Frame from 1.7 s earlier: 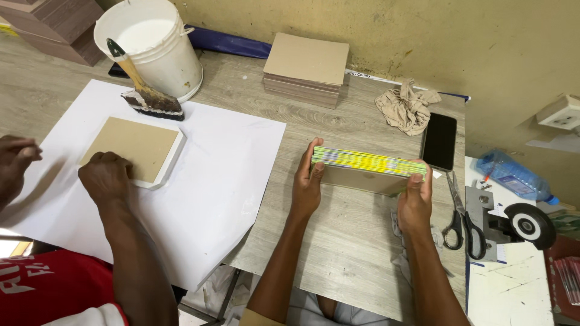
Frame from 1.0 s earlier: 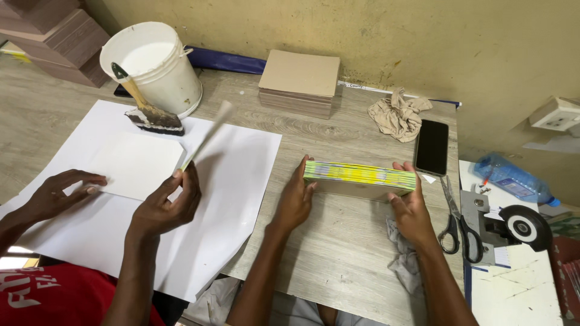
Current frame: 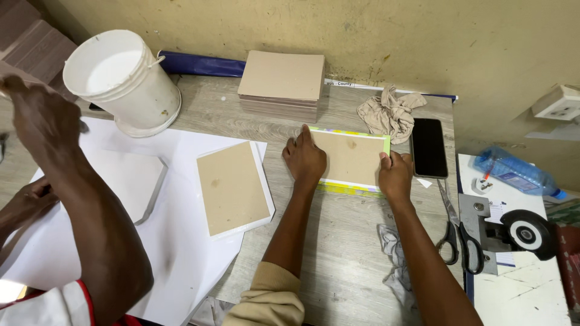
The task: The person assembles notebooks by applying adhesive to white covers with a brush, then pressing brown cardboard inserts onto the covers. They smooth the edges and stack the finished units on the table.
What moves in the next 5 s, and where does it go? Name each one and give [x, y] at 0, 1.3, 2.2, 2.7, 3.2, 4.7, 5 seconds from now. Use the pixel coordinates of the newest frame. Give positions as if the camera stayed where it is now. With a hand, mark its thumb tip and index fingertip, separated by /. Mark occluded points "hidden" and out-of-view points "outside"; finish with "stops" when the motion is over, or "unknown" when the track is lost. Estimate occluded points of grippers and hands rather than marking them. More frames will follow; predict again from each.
brown cardboard with paper cover: [234, 188] [233, 186] [265, 223] [320, 301] [321, 272] [317, 282] [317, 281]
grey rag: [398, 267] [417, 280] [427, 324] [427, 324] [427, 324] [413, 268] [370, 237]
left hand: [311, 145]/[304, 127] [264, 218]/[244, 202] [291, 272]/[286, 271] [306, 266]/[314, 245] [287, 239]/[293, 225] [332, 273]/[343, 254] [332, 271]/[336, 256]
right hand: [384, 154]/[385, 153] [397, 280]/[395, 272] [342, 265]/[332, 247] [345, 286]/[339, 286] [351, 266]/[354, 239] [395, 269]/[395, 260] [347, 253]/[346, 256]

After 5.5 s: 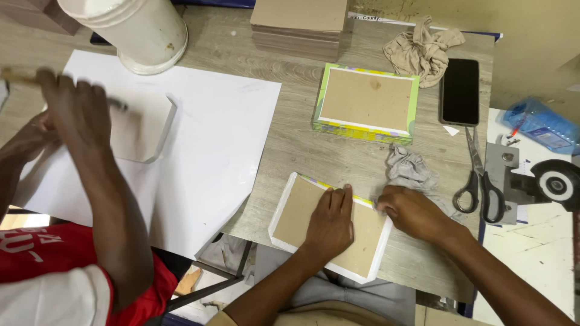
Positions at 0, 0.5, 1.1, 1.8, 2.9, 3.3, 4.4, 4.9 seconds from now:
brown cardboard with paper cover: [332, 226] [333, 230] [330, 227] [332, 228] [327, 222] [344, 243] [330, 225] [335, 224]
grey rag: [412, 177] [409, 186] [394, 175] [413, 182] [435, 202] [435, 202] [435, 202] [379, 171]
left hand: [346, 217]/[350, 189] [351, 220]/[336, 186] [347, 213]/[320, 183] [320, 209]/[317, 198] [306, 247]/[307, 231] [318, 216]/[329, 200] [359, 230]/[371, 200] [360, 224]/[360, 208]
right hand: [385, 212]/[384, 218] [375, 213]/[373, 215] [357, 199]/[355, 204] [395, 218]/[391, 224] [378, 255]/[371, 248] [361, 230]/[356, 199] [372, 226]/[376, 209] [379, 211]/[377, 215]

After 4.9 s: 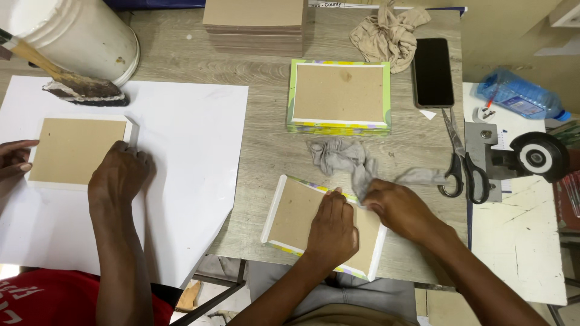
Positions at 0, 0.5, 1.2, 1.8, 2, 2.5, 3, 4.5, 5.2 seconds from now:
brown cardboard with paper cover: [324, 227] [325, 228] [322, 231] [324, 228] [322, 228] [323, 232] [327, 243] [366, 312] [328, 284]
grey rag: [361, 168] [376, 172] [338, 163] [296, 145] [298, 149] [417, 182] [427, 189] stops
left hand: [350, 224]/[348, 207] [351, 226]/[347, 197] [343, 224]/[323, 191] [324, 206]/[308, 197] [320, 202]/[306, 195] [302, 207]/[297, 193] [281, 211]/[261, 185] [349, 261]/[347, 268] [275, 271]/[300, 264]
right hand: [367, 208]/[365, 212] [386, 201]/[385, 209] [340, 194]/[332, 196] [286, 174]/[286, 178] [312, 181]/[309, 183] [373, 198]/[380, 198] [299, 185]/[291, 188] [345, 283]/[354, 281] [401, 221]/[394, 221]

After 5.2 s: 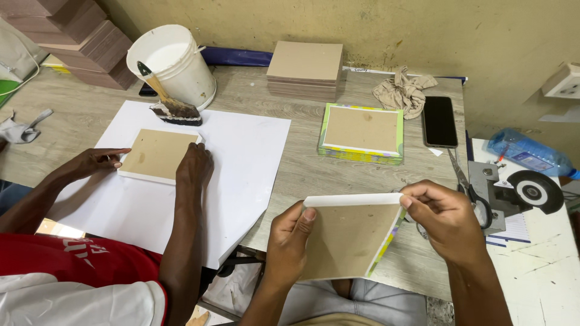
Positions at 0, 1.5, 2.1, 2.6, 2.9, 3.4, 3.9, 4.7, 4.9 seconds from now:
brown cardboard with paper cover: [346, 237] [312, 266] [319, 229] [337, 244] [337, 223] [337, 226] [305, 231] stops
grey rag: [435, 208] [435, 208] [435, 208] [435, 208] [435, 208] [435, 208] [435, 208] [375, 181] [364, 176]
left hand: [312, 210]/[328, 217] [328, 222]/[311, 231] [292, 179]/[301, 191] [308, 189]/[318, 193] [327, 197]/[322, 175] [339, 201]/[341, 175] [319, 219]/[342, 204] [327, 217]/[329, 217] [325, 216]/[327, 217]
right hand: [404, 199]/[399, 202] [342, 223]/[339, 221] [388, 194]/[361, 199] [370, 193]/[363, 196] [363, 180]/[358, 180] [347, 194]/[351, 181] [359, 239]/[358, 222] [331, 194]/[332, 195] [334, 204]/[336, 206]

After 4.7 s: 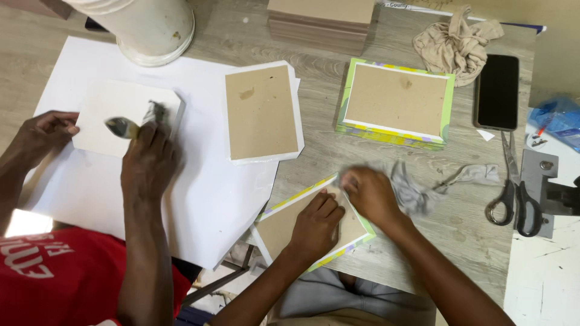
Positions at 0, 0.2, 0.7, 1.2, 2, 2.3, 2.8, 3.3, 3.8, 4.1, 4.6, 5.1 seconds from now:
brown cardboard with paper cover: [312, 228] [310, 231] [309, 234] [321, 236] [418, 313] outside outside outside [379, 308] outside outside outside
grey rag: [412, 188] [402, 182] [466, 218] [472, 220] stops
left hand: [339, 214]/[341, 214] [336, 212]/[338, 213] [273, 260]/[265, 243] [290, 278]/[288, 261] [357, 308]/[361, 280] [376, 291]/[373, 297] [392, 300]/[400, 284] [368, 286]/[390, 277] [330, 287]/[337, 293] [380, 307]/[377, 304] [390, 315]/[383, 317] [363, 281]/[351, 305]
right hand: [345, 184]/[345, 184] [347, 197]/[350, 199] [447, 239]/[445, 264] [371, 231]/[392, 256] [382, 264]/[379, 275] [379, 287]/[380, 291] [397, 285]/[384, 283] [401, 282]/[399, 291] [451, 264]/[427, 261] [393, 323]/[380, 300] [391, 304]/[394, 306] [380, 308]/[366, 280]

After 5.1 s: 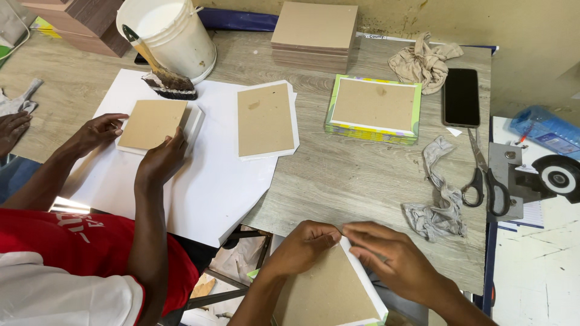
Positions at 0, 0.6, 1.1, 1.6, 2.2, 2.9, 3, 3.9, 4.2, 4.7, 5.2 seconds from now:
brown cardboard with paper cover: [324, 290] [322, 268] [314, 279] [323, 267] [340, 208] [335, 209] [332, 210] [318, 226] stops
grey rag: [437, 201] [437, 201] [437, 201] [437, 201] [437, 201] [437, 201] [437, 201] [388, 163] [393, 168] [389, 171] [421, 183]
left hand: [340, 234]/[329, 252] [295, 207]/[295, 218] [295, 221]/[287, 236] [293, 206]/[288, 224] [317, 177]/[322, 165] [350, 177]/[354, 163] [350, 180]/[352, 162] [327, 196]/[333, 203] [327, 197]/[332, 205] [326, 199]/[332, 204] [319, 206]/[329, 204]
right hand: [353, 253]/[341, 231] [367, 243]/[374, 257] [369, 253]/[359, 259] [370, 221]/[361, 231] [368, 164]/[364, 163] [356, 194]/[360, 176] [354, 195]/[360, 178] [343, 191]/[341, 193] [338, 184]/[340, 185] [334, 176]/[336, 180] [375, 223]/[369, 229]

